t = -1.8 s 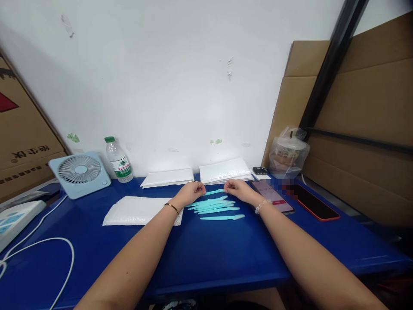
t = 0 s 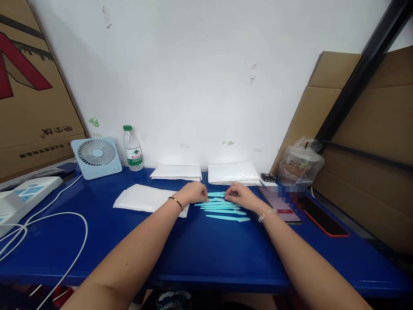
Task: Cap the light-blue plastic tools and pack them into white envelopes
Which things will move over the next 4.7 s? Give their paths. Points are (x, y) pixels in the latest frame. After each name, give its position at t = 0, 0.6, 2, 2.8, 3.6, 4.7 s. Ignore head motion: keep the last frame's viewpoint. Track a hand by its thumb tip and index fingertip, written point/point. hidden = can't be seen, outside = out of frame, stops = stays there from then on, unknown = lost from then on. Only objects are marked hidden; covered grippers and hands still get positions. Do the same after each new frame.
left hand: (208, 201)/(205, 199) (218, 196)/(215, 193) (217, 199)/(213, 195) (220, 204)/(217, 202) (223, 209)/(220, 208) (224, 197)/(220, 204)
right hand: (225, 198)/(226, 198) (235, 195)/(235, 195) (233, 205)/(233, 201) (230, 214)/(234, 212) (235, 213)/(237, 212) (237, 203)/(238, 202)

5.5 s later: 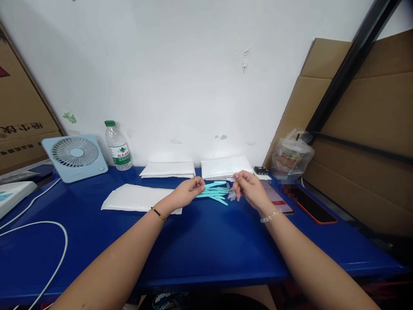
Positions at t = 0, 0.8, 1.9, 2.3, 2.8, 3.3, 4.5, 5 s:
left hand: (206, 188)/(203, 191) (209, 188)/(206, 191) (203, 197)/(201, 194) (201, 190)/(199, 193) (201, 189)/(200, 192) (204, 190)/(202, 193) (198, 187)/(198, 190) (199, 188)/(199, 191)
right hand: (235, 174)/(236, 181) (232, 176)/(233, 183) (242, 199)/(239, 198) (239, 194)/(239, 192) (236, 181)/(236, 181) (229, 181)/(233, 187) (238, 177)/(238, 179) (233, 182)/(232, 179)

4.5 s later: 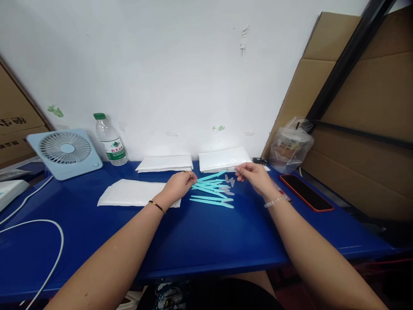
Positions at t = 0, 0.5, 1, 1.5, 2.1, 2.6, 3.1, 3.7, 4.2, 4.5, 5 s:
left hand: (196, 180)/(195, 183) (196, 181)/(196, 184) (197, 196)/(195, 199) (198, 188)/(197, 189) (197, 184)/(196, 185) (200, 184)/(198, 185) (201, 190)/(202, 187) (197, 182)/(196, 184) (197, 181)/(196, 183) (199, 182)/(197, 183) (202, 188)/(201, 186)
right hand: (236, 168)/(236, 170) (230, 174)/(230, 171) (231, 194)/(232, 191) (235, 186)/(234, 188) (234, 172)/(235, 175) (231, 171)/(232, 175) (225, 189)/(225, 188) (230, 178)/(229, 179) (225, 176)/(227, 180) (225, 177)/(225, 179) (230, 187)/(229, 185)

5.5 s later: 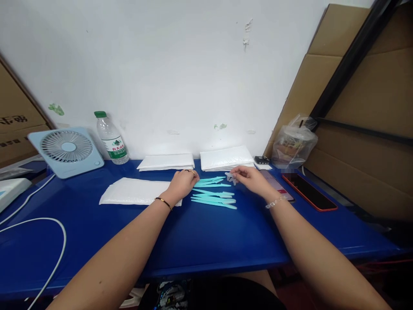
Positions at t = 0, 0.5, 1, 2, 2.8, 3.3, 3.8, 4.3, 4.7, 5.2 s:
left hand: (198, 178)/(197, 182) (198, 177)/(198, 181) (198, 178)/(198, 181) (203, 185)/(203, 186) (199, 183)/(197, 185) (202, 187)/(200, 185) (198, 182)/(196, 183) stops
right hand: (232, 175)/(231, 176) (231, 172)/(233, 177) (230, 175)/(230, 173) (239, 183)/(238, 184) (234, 181)/(232, 182) (235, 183)/(232, 182) (235, 182)/(234, 182) (234, 180)/(233, 182) (235, 187)/(233, 185) (233, 188)/(234, 188)

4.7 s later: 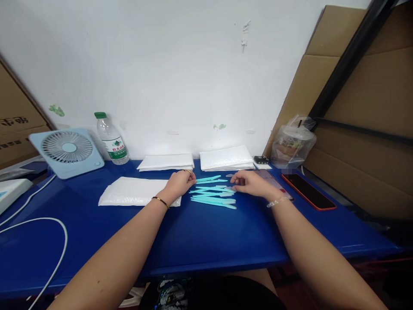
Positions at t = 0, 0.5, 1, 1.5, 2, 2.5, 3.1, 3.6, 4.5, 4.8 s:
left hand: (196, 181)/(194, 182) (196, 182)/(194, 183) (196, 182)/(194, 183) (199, 182)/(197, 183) (200, 182)/(198, 183) (203, 186)/(200, 186) (198, 183)/(198, 185) (197, 180)/(196, 183) (205, 186)/(202, 177) (213, 206)/(213, 192)
right hand: (234, 186)/(232, 184) (232, 187)/(233, 187) (230, 174)/(229, 174) (227, 172)/(227, 176) (228, 171)/(229, 175) (230, 172)/(229, 175) (238, 178)/(232, 176) (234, 172)/(235, 169) (225, 184)/(224, 177) (226, 208)/(217, 191)

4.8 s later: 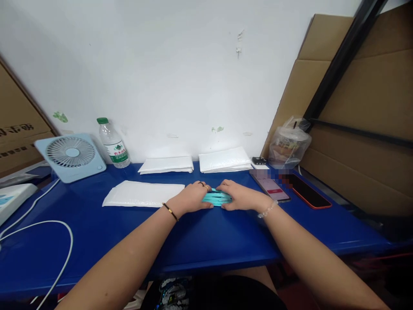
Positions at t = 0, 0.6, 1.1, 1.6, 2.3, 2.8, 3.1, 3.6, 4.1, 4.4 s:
white padded envelope: (143, 195) (143, 195) (143, 195) (143, 195) (152, 197) (191, 207) (196, 208) (209, 199) (200, 201) (197, 200)
bunch of light-blue plastic tools: (216, 198) (221, 211) (229, 215) (242, 253) (275, 224) (312, 291) outside hidden hidden hidden
left hand: (212, 207)/(212, 193) (223, 216)/(217, 210) (240, 213)/(233, 220) (264, 285)/(242, 264) (159, 204)/(168, 183) (171, 176)/(187, 178) (185, 186)/(194, 188) (201, 183)/(207, 174) (189, 183)/(199, 177) (188, 189)/(195, 178)
right hand: (225, 208)/(216, 193) (230, 215)/(223, 208) (215, 195)/(205, 186) (238, 271)/(220, 251) (257, 203)/(250, 208) (263, 258)/(243, 248) outside/(202, 304) (208, 213)/(202, 200) (217, 237)/(215, 224) (210, 209)/(206, 198)

